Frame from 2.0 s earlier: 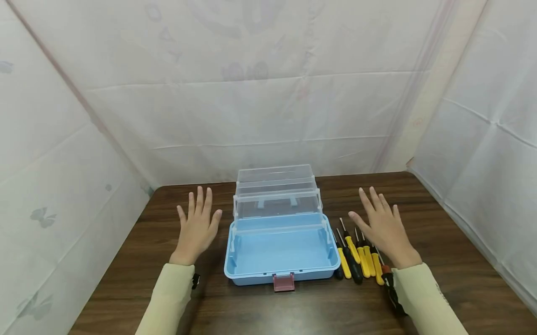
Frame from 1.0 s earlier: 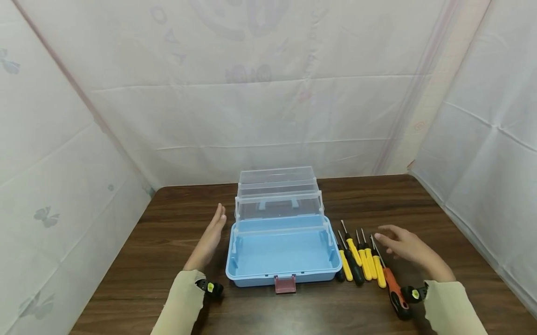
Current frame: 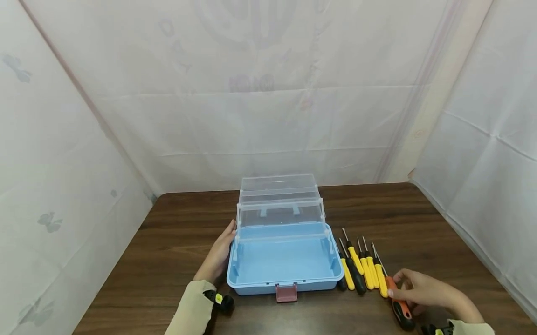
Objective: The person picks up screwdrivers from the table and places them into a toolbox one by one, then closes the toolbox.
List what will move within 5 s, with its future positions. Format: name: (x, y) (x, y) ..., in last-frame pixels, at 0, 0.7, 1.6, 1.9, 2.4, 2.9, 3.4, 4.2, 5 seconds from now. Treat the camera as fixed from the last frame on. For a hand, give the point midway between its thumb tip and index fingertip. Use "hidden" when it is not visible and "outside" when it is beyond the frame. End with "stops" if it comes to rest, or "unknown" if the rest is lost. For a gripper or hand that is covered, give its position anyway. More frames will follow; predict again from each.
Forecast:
orange and black screwdriver: (393, 288) (392, 287) (394, 287) (395, 286) (396, 286) (398, 284) (398, 280) (397, 277) (396, 273)

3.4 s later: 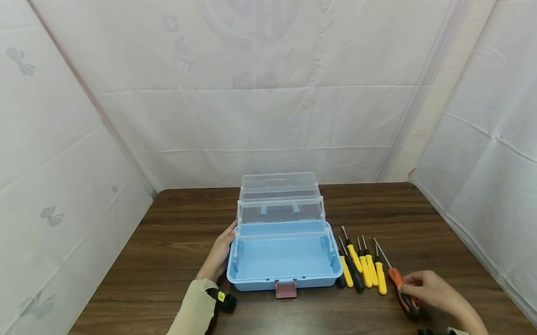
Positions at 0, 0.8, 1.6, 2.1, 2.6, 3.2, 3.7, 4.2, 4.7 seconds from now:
orange and black screwdriver: (397, 278) (396, 276) (395, 271) (394, 266) (391, 263) (383, 256) (375, 249) (364, 242) (354, 239)
right hand: (394, 286) (395, 284) (394, 279) (393, 274) (391, 272) (383, 266) (377, 260) (366, 253) (355, 249)

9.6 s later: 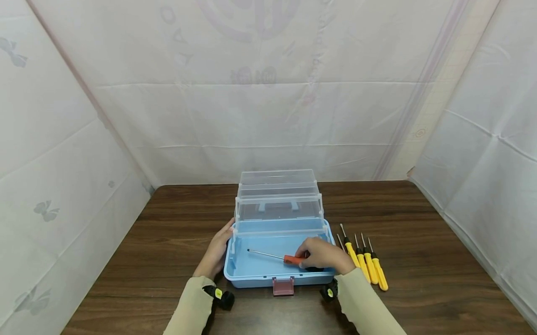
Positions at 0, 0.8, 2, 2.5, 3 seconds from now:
right hand: (291, 266) (291, 268) (292, 255) (299, 248) (311, 242)

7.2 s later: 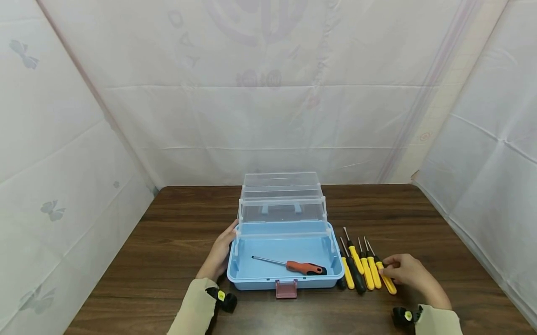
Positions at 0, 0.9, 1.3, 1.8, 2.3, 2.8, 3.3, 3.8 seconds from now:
small yellow screwdriver with black collar: (381, 268) (382, 267) (382, 266) (382, 266) (383, 265) (382, 261) (377, 253) (370, 243)
right hand: (376, 269) (376, 270) (376, 270) (376, 270) (377, 269) (377, 264) (373, 256) (366, 247)

